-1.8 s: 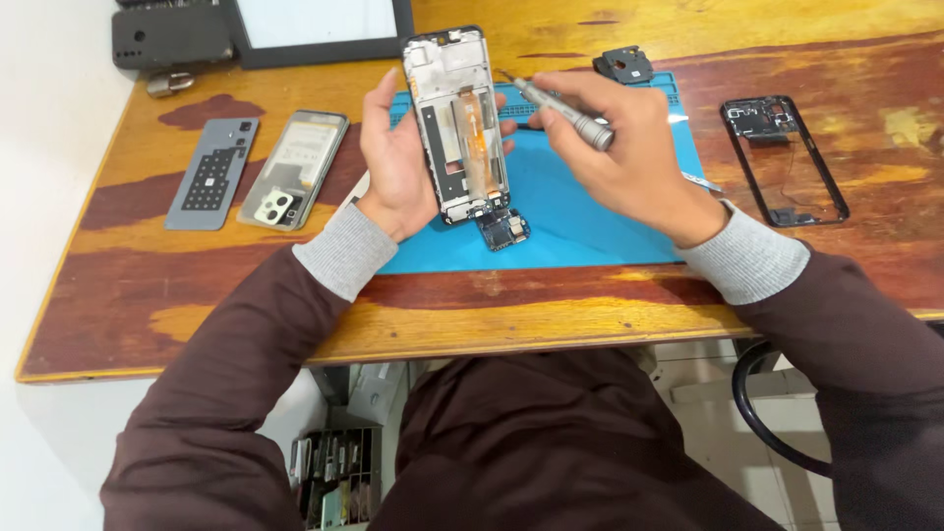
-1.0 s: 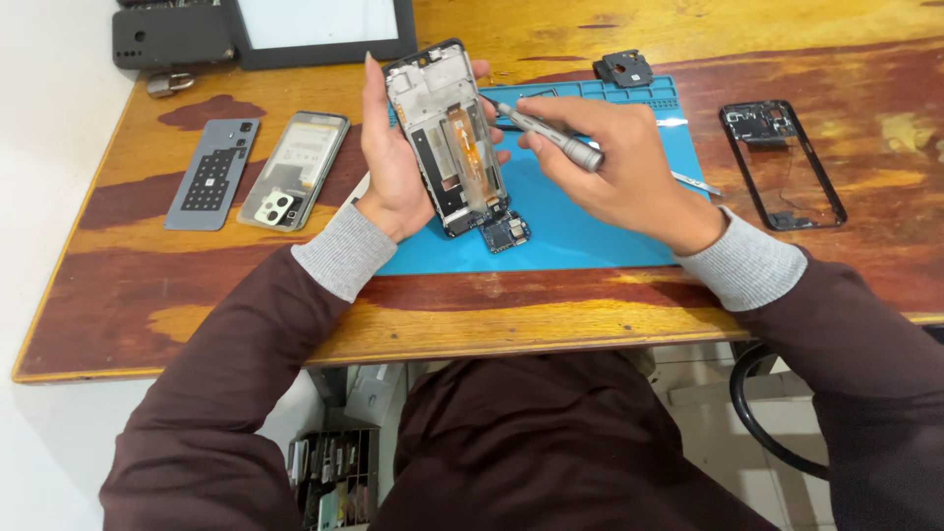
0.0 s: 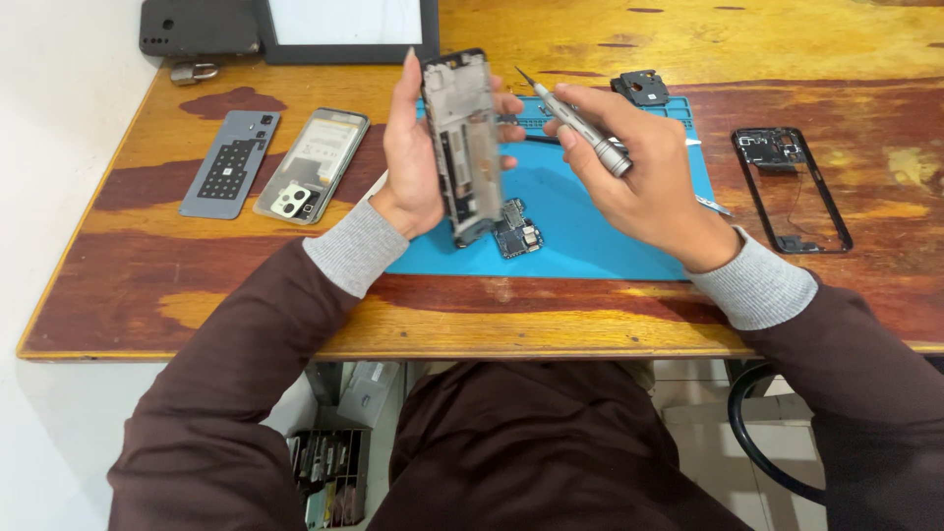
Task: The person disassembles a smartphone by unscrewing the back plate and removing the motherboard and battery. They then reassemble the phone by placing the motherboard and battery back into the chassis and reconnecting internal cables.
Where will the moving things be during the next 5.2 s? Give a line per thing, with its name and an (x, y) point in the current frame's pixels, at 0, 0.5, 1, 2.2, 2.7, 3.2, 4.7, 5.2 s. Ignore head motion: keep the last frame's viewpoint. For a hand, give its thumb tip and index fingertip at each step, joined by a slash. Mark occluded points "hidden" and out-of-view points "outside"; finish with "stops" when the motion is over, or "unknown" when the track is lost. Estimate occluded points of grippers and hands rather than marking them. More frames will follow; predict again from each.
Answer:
open smartphone chassis: (463, 145) (469, 136) (481, 163) (481, 175) (474, 172) (464, 164) (449, 153) (450, 152)
silver precision screwdriver: (580, 127) (578, 132) (569, 136) (575, 140) (576, 145) (562, 154) (546, 178) (550, 169)
left hand: (401, 62)/(503, 81) (471, 77)/(465, 87) (487, 99)/(492, 66) (429, 73)/(514, 80) (422, 69)/(507, 78) (422, 63)/(499, 76) (396, 53)/(474, 60) (395, 52)/(475, 57)
right hand: (567, 134)/(563, 90) (565, 137)/(559, 90) (557, 145)/(550, 96) (560, 149)/(550, 99) (563, 149)/(553, 103) (551, 165)/(536, 121) (535, 188)/(515, 151) (537, 179)/(520, 138)

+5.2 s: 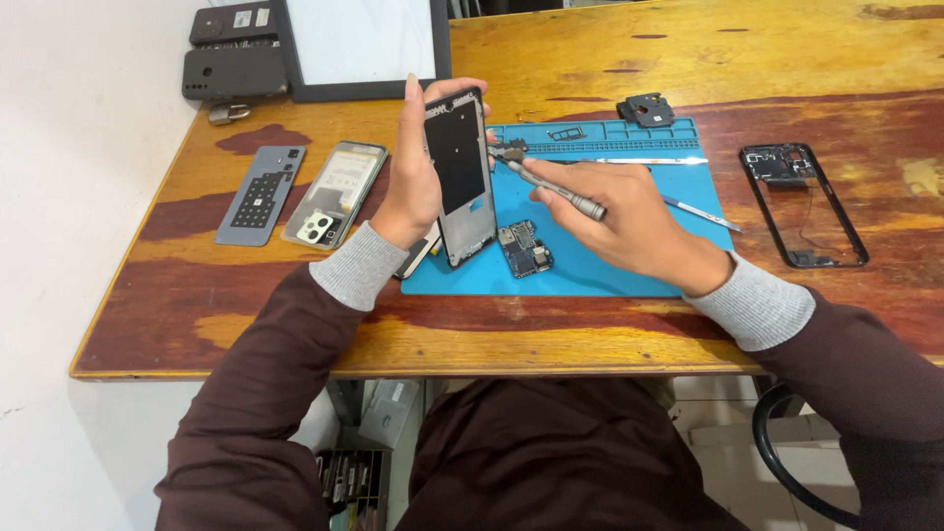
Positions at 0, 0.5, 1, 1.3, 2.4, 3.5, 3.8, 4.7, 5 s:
open smartphone chassis: (460, 176) (475, 194) (473, 188) (468, 176) (474, 188) (471, 178) stops
silver precision screwdriver: (555, 189) (569, 165) (569, 168) (562, 178) (572, 163) (566, 177) (562, 179) (558, 184) (556, 186)
left hand: (406, 87)/(482, 87) (429, 87)/(514, 109) (427, 92)/(506, 105) (414, 88)/(493, 88) (432, 90)/(511, 103) (425, 95)/(498, 94) (424, 92)/(497, 91) (420, 89)/(490, 86) (419, 89)/(490, 87)
right hand: (543, 199)/(525, 161) (559, 173)/(547, 127) (560, 175)/(548, 131) (551, 186)/(534, 145) (563, 168)/(551, 124) (555, 183)/(538, 145) (553, 187)/(537, 146) (549, 193)/(532, 154) (547, 197)/(529, 160)

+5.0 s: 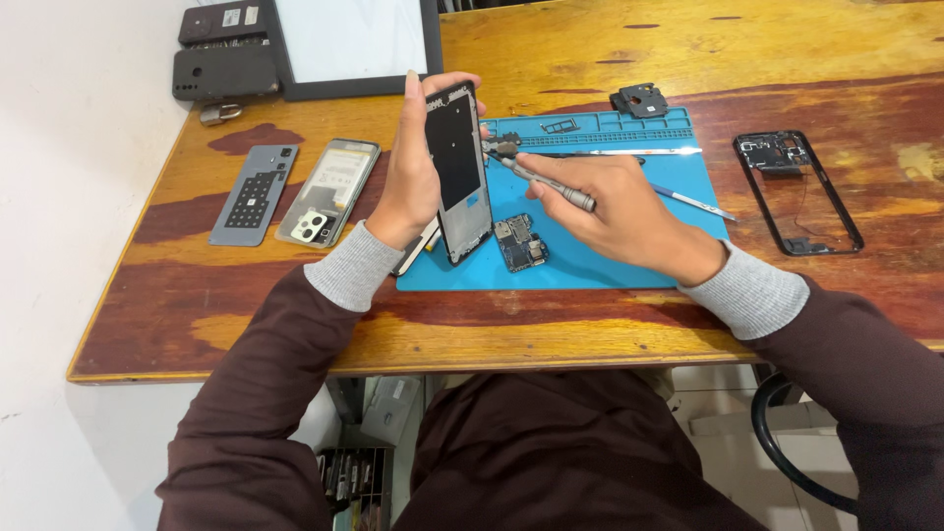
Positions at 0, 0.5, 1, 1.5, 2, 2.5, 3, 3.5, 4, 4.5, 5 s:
open smartphone chassis: (457, 170) (457, 170) (457, 169) (443, 162) (447, 171) (477, 179) (509, 204) (505, 219) (505, 217) (516, 201) (521, 189)
silver precision screwdriver: (544, 181) (542, 184) (545, 191) (580, 144) (581, 173) hidden hidden hidden hidden hidden hidden
small blue phone motherboard: (519, 242) (519, 242) (519, 242) (519, 242) (519, 242) (559, 192) (580, 144) (557, 164) (538, 169) (530, 147) (532, 137)
left hand: (405, 86)/(477, 83) (405, 85)/(474, 84) (405, 85)/(472, 82) (374, 79)/(450, 73) (461, 98)/(442, 88) (486, 123)/(459, 91) (541, 193)/(534, 144) (537, 213)/(543, 174) (539, 207)/(538, 161) (520, 139)/(534, 144) (531, 158)/(530, 131)
right hand: (536, 193)/(518, 156) (535, 194)/(517, 160) (536, 201)/(520, 170) (589, 153)/(569, 122) (531, 292)/(513, 205) (557, 215)/(549, 172) (586, 130)/(583, 100) (594, 178)/(579, 175) (571, 178)/(560, 160) (554, 160)/(555, 164) (559, 147)/(562, 152)

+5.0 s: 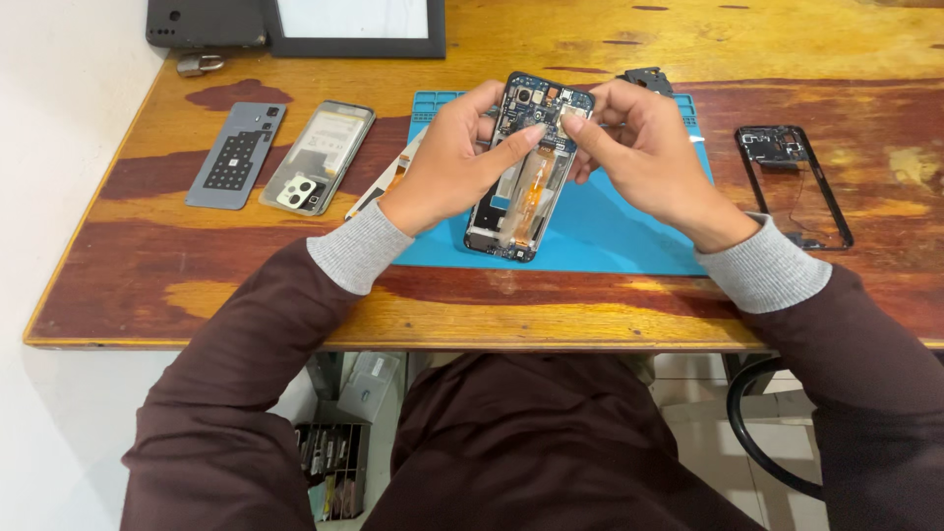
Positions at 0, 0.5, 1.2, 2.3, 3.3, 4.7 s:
open smartphone chassis: (527, 167) (527, 165) (528, 163) (592, 138) (574, 160) (510, 80)
small blue phone motherboard: (543, 112) (543, 111) (545, 111) (591, 82) (582, 91) hidden
phone display panel: (391, 177) (391, 177) (391, 177) (418, 189) (525, 107) (693, 102)
left hand: (541, 134)/(540, 106) (540, 130)/(537, 107) (539, 133)/(543, 110) (461, 153)/(404, 146) (506, 149)/(496, 150) (515, 99)/(495, 122)
right hand: (570, 125)/(571, 130) (562, 134)/(557, 116) (555, 142)/(548, 113) (618, 75)/(613, 103) (587, 106)/(565, 100) (698, 86)/(640, 80)

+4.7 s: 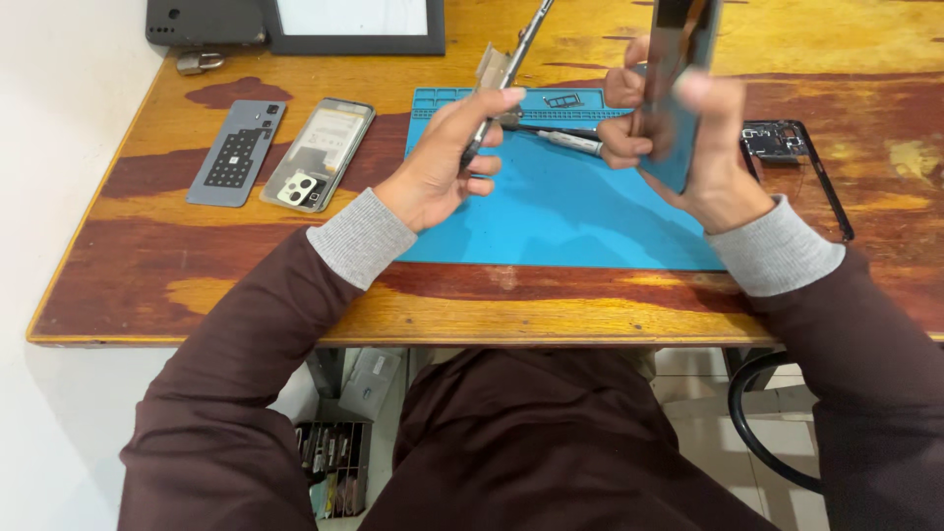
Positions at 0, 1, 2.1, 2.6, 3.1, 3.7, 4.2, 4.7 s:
open smartphone chassis: (506, 77) (522, 98) (505, 83) (513, 86) (515, 88) (522, 89) (548, 81) (527, 105)
small blue phone motherboard: hidden hidden hidden hidden hidden hidden (547, 12) (522, 40)
phone display panel: (679, 91) (565, 138) (520, 94) (529, 88) (524, 87) (530, 88) hidden hidden
left hand: (511, 95)/(492, 119) (512, 95)/(542, 120) (533, 128)/(524, 73) (534, 132)/(535, 84) (540, 141)/(530, 79) (549, 152)/(541, 96) (526, 111)/(522, 84) (516, 111)/(521, 101)
right hand: (691, 80)/(635, 75) (573, 164)/(541, 137) (537, 180)/(530, 93) (543, 163)/(532, 83) (541, 166)/(523, 94) (533, 189)/(530, 84) (569, 125)/(551, 81) (558, 155)/(580, 43)

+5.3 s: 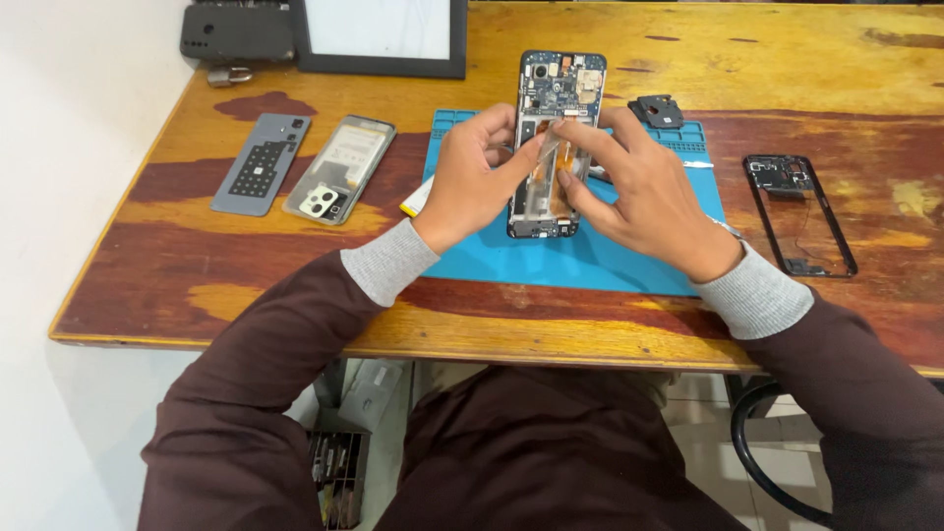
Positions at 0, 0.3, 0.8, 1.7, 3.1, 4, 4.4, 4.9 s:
open smartphone chassis: (555, 143) (554, 147) (558, 143) (553, 147) (581, 238) (558, 233) stops
small blue phone motherboard: (562, 86) (561, 88) (567, 83) (568, 90) (528, 219) (509, 225) stops
left hand: (541, 144)/(543, 135) (547, 148)/(544, 136) (558, 150)/(551, 130) (553, 145)/(555, 122) (552, 226)/(544, 147) (513, 272)/(509, 227) (519, 276)/(511, 236) (535, 275)/(525, 236)
right hand: (563, 177)/(559, 122) (566, 184)/(552, 118) (566, 179)/(558, 114) (555, 175)/(570, 119) (568, 212)/(543, 189) (561, 211)/(559, 198) (567, 212)/(567, 195) (573, 261)/(566, 201)

